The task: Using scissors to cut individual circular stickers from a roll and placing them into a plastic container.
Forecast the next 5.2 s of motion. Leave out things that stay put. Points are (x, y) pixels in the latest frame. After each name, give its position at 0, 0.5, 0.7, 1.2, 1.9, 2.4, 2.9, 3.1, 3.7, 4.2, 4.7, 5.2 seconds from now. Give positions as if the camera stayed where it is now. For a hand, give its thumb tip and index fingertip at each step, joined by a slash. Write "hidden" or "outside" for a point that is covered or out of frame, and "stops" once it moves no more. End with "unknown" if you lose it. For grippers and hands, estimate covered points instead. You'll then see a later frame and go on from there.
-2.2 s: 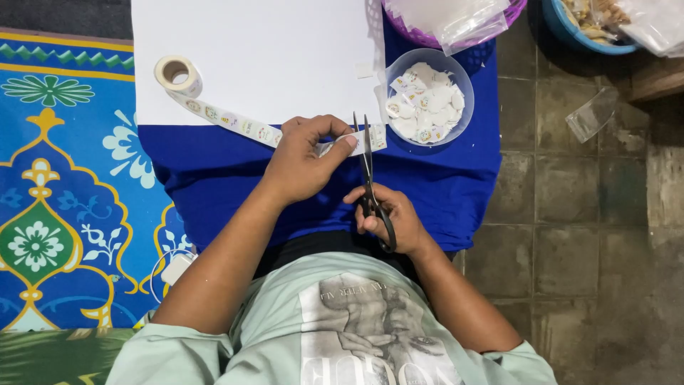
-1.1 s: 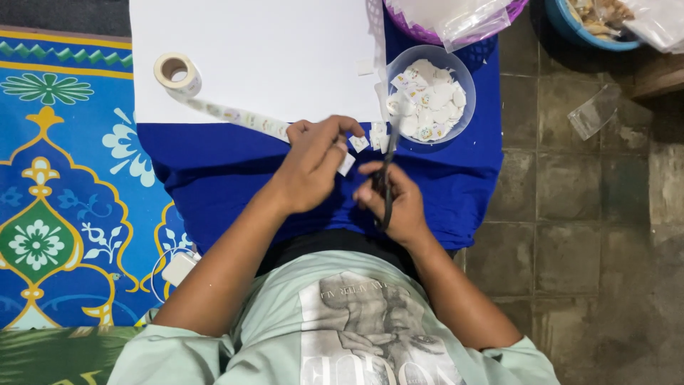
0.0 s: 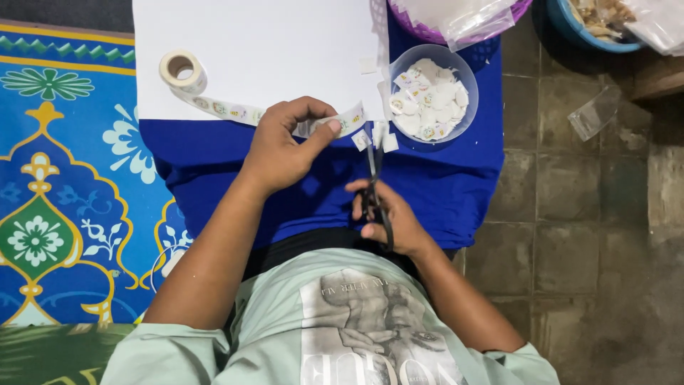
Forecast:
black-handled scissors: (374, 186) (367, 178) (365, 178) (363, 176) (360, 182) (357, 184) (358, 178) (358, 173) (357, 173) (377, 154) (409, 138) (372, 175)
roll of printed stickers: (183, 73) (185, 76) (184, 76) (184, 78) (185, 76) (186, 77) (187, 79) (187, 79) (190, 79) (189, 79) (197, 83) (198, 82)
left hand: (335, 128)/(336, 124) (344, 138)/(342, 138) (342, 136)/(341, 138) (345, 133)/(343, 136) (322, 131)/(343, 114) (335, 129)/(331, 98) (341, 136)/(338, 101) (343, 140)/(340, 102) (344, 142)/(342, 104) (345, 149)/(346, 106) (357, 176)/(361, 134) (331, 124)/(335, 127)
right hand: (358, 238)/(352, 184) (356, 225)/(346, 188) (355, 224)/(346, 187) (349, 211)/(347, 189) (351, 216)/(344, 194) (350, 223)/(339, 196) (350, 218)/(339, 188) (350, 210)/(337, 182) (348, 212)/(336, 183) (356, 182)/(356, 163) (370, 167)/(382, 144) (353, 223)/(352, 177)

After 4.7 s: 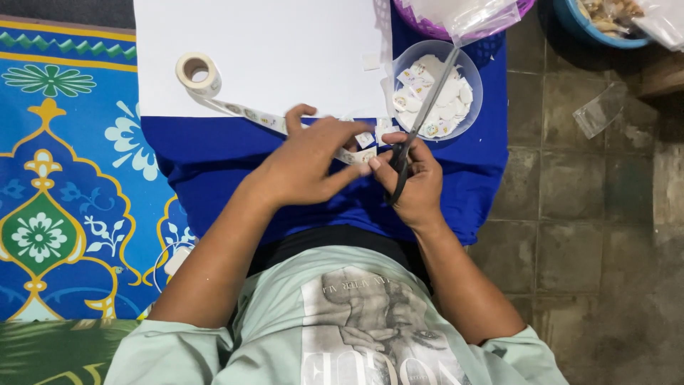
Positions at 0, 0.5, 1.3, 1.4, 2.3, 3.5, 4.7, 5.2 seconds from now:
black-handled scissors: (415, 133) (376, 170) (368, 170) (368, 170) (362, 174) (358, 172) (370, 197) (374, 196)
roll of printed stickers: (199, 75) (198, 75) (201, 73) (201, 72) (200, 73) (201, 76) (235, 42) (235, 42)
left hand: (361, 171)/(366, 128) (335, 118)/(340, 121) (348, 127)/(350, 132) (349, 127)/(350, 131) (327, 118)/(344, 118) (335, 134)/(323, 87) (354, 119)/(353, 110) (370, 84)/(370, 77)
right hand: (374, 162)/(387, 138) (357, 219)/(356, 172) (355, 214)/(348, 179) (354, 214)/(347, 179) (352, 215)/(344, 184) (347, 219)/(340, 186) (351, 217)/(356, 199) (356, 213)/(362, 199)

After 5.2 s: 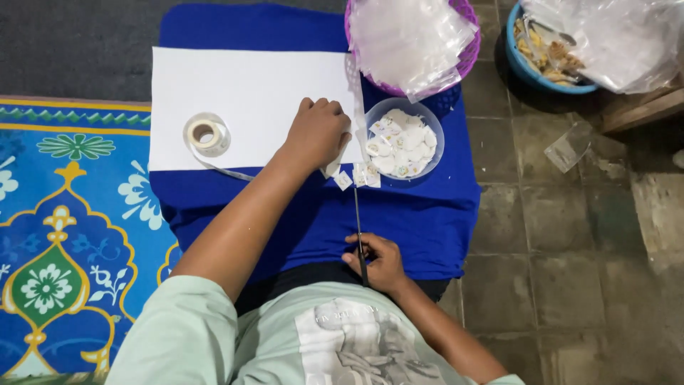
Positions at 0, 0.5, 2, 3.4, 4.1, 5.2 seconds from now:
black-handled scissors: (359, 237) (387, 215) (391, 194) stops
small cut sticker: hidden (363, 144) (372, 147) (377, 139) (378, 142) (378, 145)
left hand: (344, 134)/(345, 128) (358, 141)/(361, 140) (371, 147)/(361, 132) (370, 143)/(368, 139) (370, 145)/(377, 134) (371, 148)/(365, 145)
right hand: (343, 255)/(347, 241) (369, 241)/(372, 222) (378, 225)/(377, 208) stops

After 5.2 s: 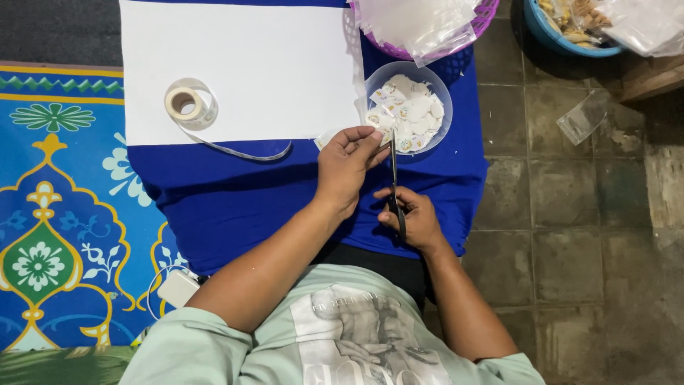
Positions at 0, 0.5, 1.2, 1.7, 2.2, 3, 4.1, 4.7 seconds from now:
black-handled scissors: (394, 184) (399, 184) (395, 181) (396, 183) (397, 183) (412, 179) (388, 186) (388, 186)
small cut sticker: hidden hidden hidden hidden hidden hidden (367, 145) (377, 132)
left hand: (376, 135)/(370, 132) (371, 139)/(374, 128) (374, 136)/(369, 133) (378, 139)/(373, 138) (384, 142)/(380, 141) (385, 126)/(398, 111) (355, 141)/(357, 137) (376, 137)/(372, 113)
right hand: (377, 217)/(379, 196) (381, 214)/(383, 196) (379, 217)/(376, 195) (378, 217)/(376, 196) (379, 215)/(378, 196) (388, 205)/(389, 190) (369, 221)/(372, 195) (370, 218)/(371, 195)

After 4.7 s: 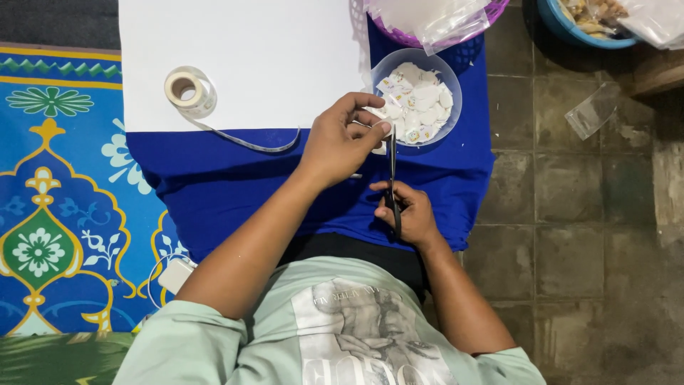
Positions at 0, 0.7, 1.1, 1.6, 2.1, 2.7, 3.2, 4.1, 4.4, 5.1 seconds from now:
small cut sticker: (384, 124) (398, 124) (395, 123) (385, 127) (379, 125) (377, 134) (371, 133) stops
left hand: (383, 129)/(379, 104) (395, 125)/(384, 119) (392, 120)/(388, 115) (372, 125)/(386, 117) (373, 132)/(375, 107) (362, 132)/(372, 98) (355, 129)/(366, 92) (358, 135)/(368, 104) (359, 137)/(370, 110) (364, 140)/(365, 124)

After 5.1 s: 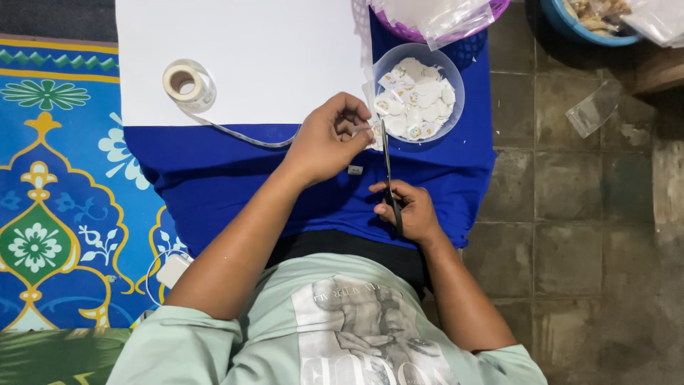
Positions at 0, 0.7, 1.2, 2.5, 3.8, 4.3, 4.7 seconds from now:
small cut sticker: (372, 127) (378, 111) (385, 117) (375, 118) (375, 130) stops
left hand: (365, 136)/(366, 119) (374, 117)/(377, 117) (385, 122)/(387, 125) (369, 126)/(370, 105) (369, 138)/(369, 109) stops

